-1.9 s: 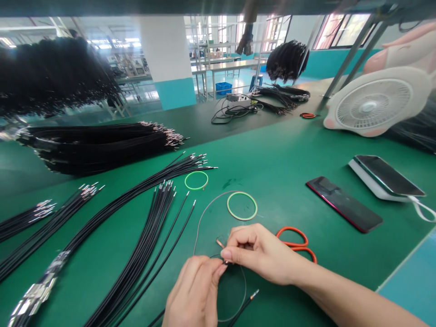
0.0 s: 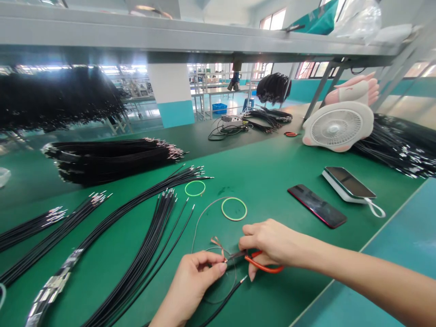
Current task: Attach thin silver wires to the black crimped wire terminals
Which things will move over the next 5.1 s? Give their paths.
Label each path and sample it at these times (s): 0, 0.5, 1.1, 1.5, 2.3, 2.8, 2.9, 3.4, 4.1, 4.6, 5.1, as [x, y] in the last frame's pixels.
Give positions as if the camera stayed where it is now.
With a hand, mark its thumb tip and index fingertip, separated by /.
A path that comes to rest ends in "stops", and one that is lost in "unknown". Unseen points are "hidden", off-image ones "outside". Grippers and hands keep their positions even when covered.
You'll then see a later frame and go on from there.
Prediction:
orange-handled scissors: [255, 260] [253, 260] [251, 261] [268, 233] [269, 223] stops
black cable with crimped terminal: [223, 262] [223, 262] [223, 263] [222, 259] [219, 262] [221, 259] [222, 259] [226, 302] [224, 284] stops
black cable with crimped terminal: [162, 264] [162, 264] [162, 264] [162, 264] [162, 264] [162, 264] [162, 264] [162, 264] [182, 235] [195, 242] [194, 242]
thin looped wire with copper tip: [193, 240] [194, 239] [193, 240] [193, 238] [193, 238] [193, 238] [193, 238] [193, 238] [191, 251] [195, 221] [195, 221]
left hand: [230, 261]/[229, 260] [230, 262]/[228, 262] [229, 261]/[228, 262] [224, 261]/[222, 249] [220, 262]/[210, 260] [223, 260]/[206, 261] [223, 260]/[205, 262] [252, 321]/[247, 300] [180, 239]/[179, 246] [202, 232]/[197, 231] [208, 233]/[208, 248]
right hand: [244, 272]/[248, 253] [241, 268]/[247, 256] [241, 266]/[247, 253] [274, 229]/[266, 229] [224, 257]/[226, 263] [227, 276]/[219, 259] [226, 275]/[221, 260] [227, 255]/[226, 251] [193, 245]/[197, 243] [211, 231]/[212, 230] [213, 227]/[210, 238]

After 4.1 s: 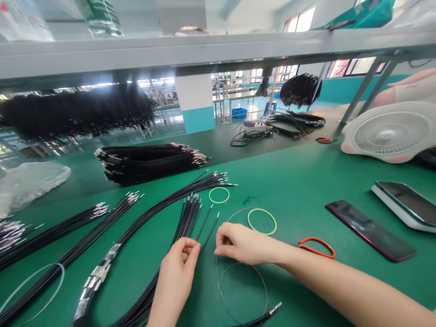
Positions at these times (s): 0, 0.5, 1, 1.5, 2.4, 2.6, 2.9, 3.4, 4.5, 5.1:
black cable with crimped terminal: [206, 240] [222, 249] [222, 249] [225, 249] [218, 257] [219, 258] [218, 257] [227, 242] [230, 262] [235, 263]
thin looped wire with copper tip: [217, 259] [226, 229] [226, 229] [224, 231] [225, 231] [224, 231] [225, 230] [224, 231] [227, 232] [228, 237]
left hand: [205, 244]/[204, 250] [229, 240]/[223, 238] [237, 242]/[235, 258] [238, 244]/[236, 256] [231, 248]/[231, 254] [232, 248]/[230, 252] [232, 249]/[233, 257] [229, 245]/[229, 242] [238, 253]/[231, 245] [240, 259]/[248, 246]
right hand: [218, 251]/[222, 251] [241, 241]/[240, 240] [243, 237]/[238, 248] [236, 259]/[235, 247] [237, 253]/[242, 259] [238, 252]/[242, 259] [238, 248]/[239, 254] [242, 245]/[242, 255] [245, 246]/[250, 259] [246, 245]/[253, 256]

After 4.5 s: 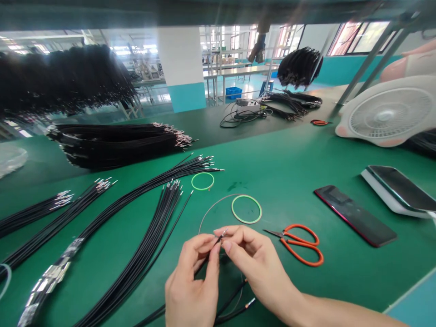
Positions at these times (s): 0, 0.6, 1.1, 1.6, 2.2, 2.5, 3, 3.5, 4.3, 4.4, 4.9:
black cable with crimped terminal: [206, 257] [211, 260] [210, 261] [210, 263] [206, 264] [215, 242] [213, 241] [212, 241] [223, 261] stops
thin looped wire with copper tip: [200, 228] [199, 235] [200, 235] [199, 236] [199, 235] [200, 234] [200, 233] [200, 232] [198, 237] stops
left hand: [217, 245]/[211, 237] [218, 252]/[227, 239] [218, 253]/[224, 238] [220, 252]/[225, 236] [217, 249]/[222, 235] [217, 243]/[215, 237] [213, 240]/[213, 239] [214, 244]/[210, 237] [210, 265]/[227, 261] [210, 266]/[228, 262] [212, 267]/[227, 256]
right hand: [224, 240]/[228, 252] [224, 238]/[231, 250] [224, 237]/[232, 251] [224, 237]/[231, 249] [222, 238]/[228, 250] [219, 239]/[224, 251] [222, 236]/[216, 238] [233, 235]/[221, 237] [221, 246]/[232, 259] stops

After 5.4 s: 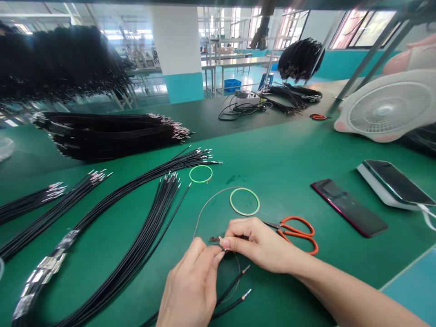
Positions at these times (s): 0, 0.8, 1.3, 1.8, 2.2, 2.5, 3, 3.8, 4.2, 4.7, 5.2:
black cable with crimped terminal: [221, 251] [220, 247] [223, 249] [224, 256] [218, 267] [224, 263] [224, 262] [215, 277] [216, 273] [227, 263] [228, 255]
left hand: [215, 256]/[222, 260] [225, 243]/[221, 246] [231, 247]/[227, 246] [230, 255]/[225, 261] [229, 261]/[230, 270] [230, 262]/[229, 273] [228, 261]/[227, 270] [227, 265]/[228, 282] [229, 264]/[227, 277] [235, 263]/[229, 270] [237, 256]/[231, 259]
right hand: [220, 240]/[228, 253] [228, 236]/[229, 240] [228, 241]/[235, 249] [225, 250]/[232, 255] [222, 250]/[233, 260] [226, 261]/[234, 262] [225, 258]/[232, 260] [226, 256]/[233, 262] [227, 254]/[233, 260] [229, 255]/[234, 259] [232, 236]/[234, 241]

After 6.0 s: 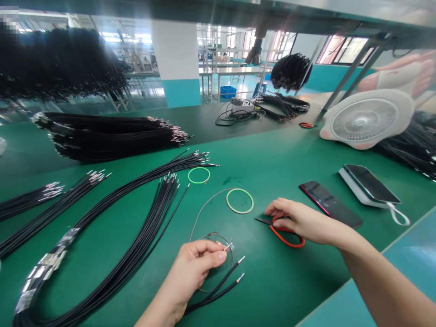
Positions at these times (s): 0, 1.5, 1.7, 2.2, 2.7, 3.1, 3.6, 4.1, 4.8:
orange-handled scissors: [281, 230] [253, 262] [252, 261] [253, 262] [265, 235] [272, 228] stops
black cable with crimped terminal: [224, 250] [219, 264] [219, 264] [220, 264] [223, 264] [211, 268] [225, 260] [229, 276] [207, 286]
left hand: [230, 249]/[227, 251] [230, 262]/[224, 268] [230, 262]/[223, 269] [230, 264]/[226, 267] [228, 264]/[222, 265] [223, 261]/[229, 273] [225, 254]/[224, 262] [240, 295]/[253, 286] [175, 250]/[185, 253]
right hand: [270, 221]/[265, 218] [244, 271]/[246, 254] [242, 266]/[246, 254] [244, 263]/[248, 252] [264, 230]/[252, 226] [227, 250]/[237, 271] [229, 257]/[238, 260] [222, 222]/[225, 226] [201, 222]/[194, 228]

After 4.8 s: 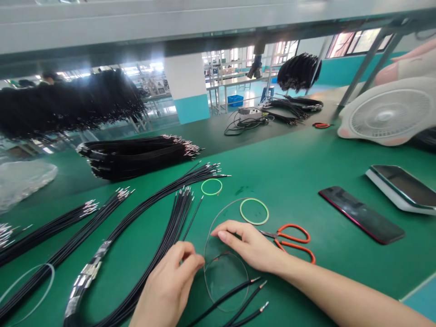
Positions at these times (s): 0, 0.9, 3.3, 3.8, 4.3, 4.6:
black cable with crimped terminal: [189, 229] [195, 217] [226, 243] [232, 238] [229, 243] [230, 239]
thin looped wire with copper tip: [205, 249] [206, 245] [208, 234] stops
left hand: [194, 261]/[204, 265] [190, 221]/[187, 222] unknown
right hand: [217, 233]/[211, 239] [219, 234]/[223, 243] [234, 239]/[242, 249] stops

